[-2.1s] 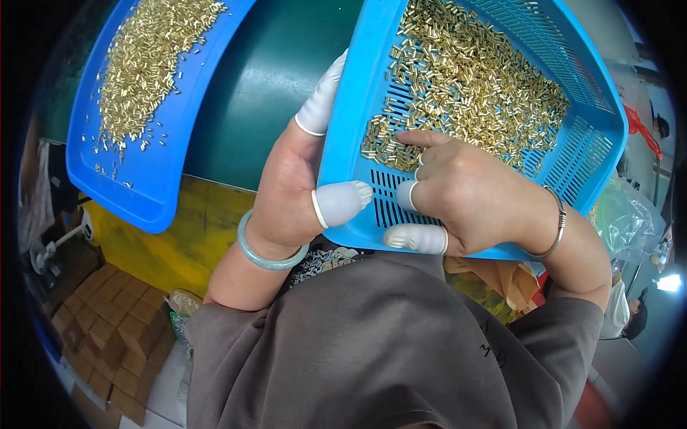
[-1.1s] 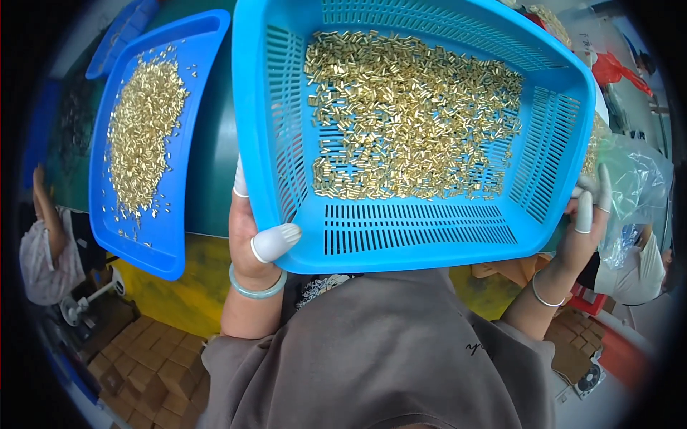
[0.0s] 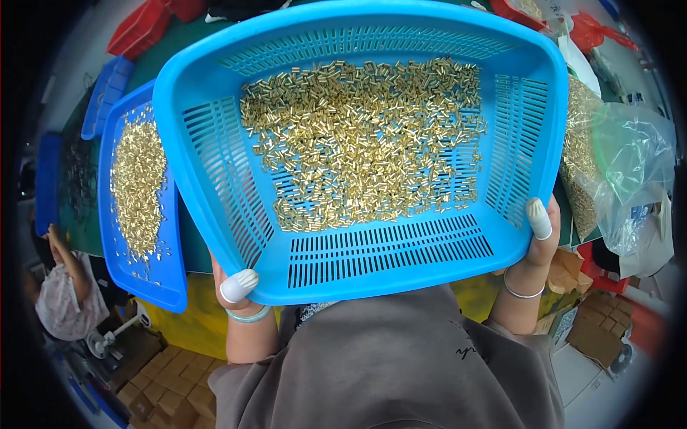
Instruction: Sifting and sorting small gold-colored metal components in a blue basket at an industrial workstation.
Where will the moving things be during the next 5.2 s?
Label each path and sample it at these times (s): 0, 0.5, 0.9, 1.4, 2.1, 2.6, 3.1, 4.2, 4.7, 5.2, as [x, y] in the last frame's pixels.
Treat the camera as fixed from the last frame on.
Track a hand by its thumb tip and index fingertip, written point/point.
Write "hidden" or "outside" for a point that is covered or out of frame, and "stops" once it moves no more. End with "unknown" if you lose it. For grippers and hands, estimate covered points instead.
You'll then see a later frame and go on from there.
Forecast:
light blue perforated basket of gold metal parts: [367, 146] [368, 147] [363, 148] [364, 152] [384, 139] [395, 132] [393, 132] [416, 139] [392, 178] [382, 199]
right hand: [534, 203]/[521, 170] [537, 208]/[521, 170] [538, 212]/[520, 171] [542, 213]/[523, 172] [532, 199]/[518, 164] [532, 197]/[518, 161] [532, 195]/[516, 158] [533, 190]/[520, 145] [544, 193]/[525, 148] [541, 202]/[522, 159]

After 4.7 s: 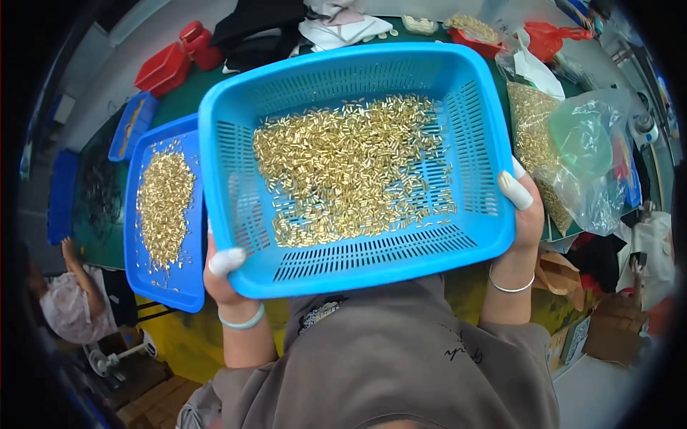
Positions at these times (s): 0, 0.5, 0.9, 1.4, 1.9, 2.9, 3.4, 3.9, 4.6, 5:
light blue perforated basket of gold metal parts: [354, 172] [346, 186] [343, 184] [338, 180] [333, 169] [311, 177] [315, 179] [316, 178] [317, 178] [333, 170]
left hand: [235, 253]/[237, 191] [232, 265]/[230, 197] [233, 247]/[237, 187] [238, 270]/[223, 204] [236, 264]/[223, 203] [237, 262]/[231, 203] [241, 261]/[229, 207] [242, 263]/[231, 206] [245, 264]/[231, 203] [231, 260]/[227, 208]
right hand: [498, 172]/[475, 145] [497, 182]/[474, 155] [496, 172]/[470, 146] [501, 191]/[483, 154] [496, 187]/[485, 154] [328, 262]/[357, 245] [331, 264]/[357, 247] [332, 264]/[356, 247] [376, 249]/[378, 230] [520, 172]/[531, 140]

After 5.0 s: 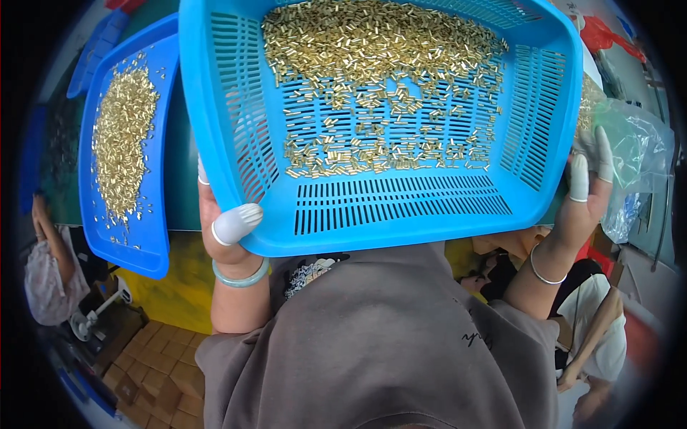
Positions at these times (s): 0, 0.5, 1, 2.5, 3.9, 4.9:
light blue perforated basket of gold metal parts: [391, 92] [405, 87] [410, 75] [390, 79] [392, 86] [406, 74]
left hand: [235, 210]/[228, 134] [247, 212]/[228, 129] [236, 211]/[229, 134] [252, 228]/[228, 139] [255, 224]/[225, 139] [237, 210]/[231, 138]
right hand: [582, 156]/[596, 129] [552, 148]/[562, 121] [550, 147]/[558, 120] [555, 159]/[560, 131] unknown

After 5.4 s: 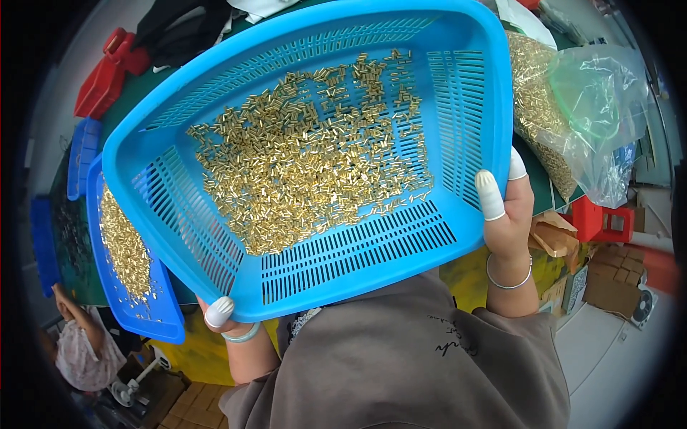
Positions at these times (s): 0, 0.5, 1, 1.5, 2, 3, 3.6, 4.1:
light blue perforated basket of gold metal parts: [318, 153] [320, 155] [320, 161] [318, 167] [319, 158] [298, 184] [294, 189] [294, 190]

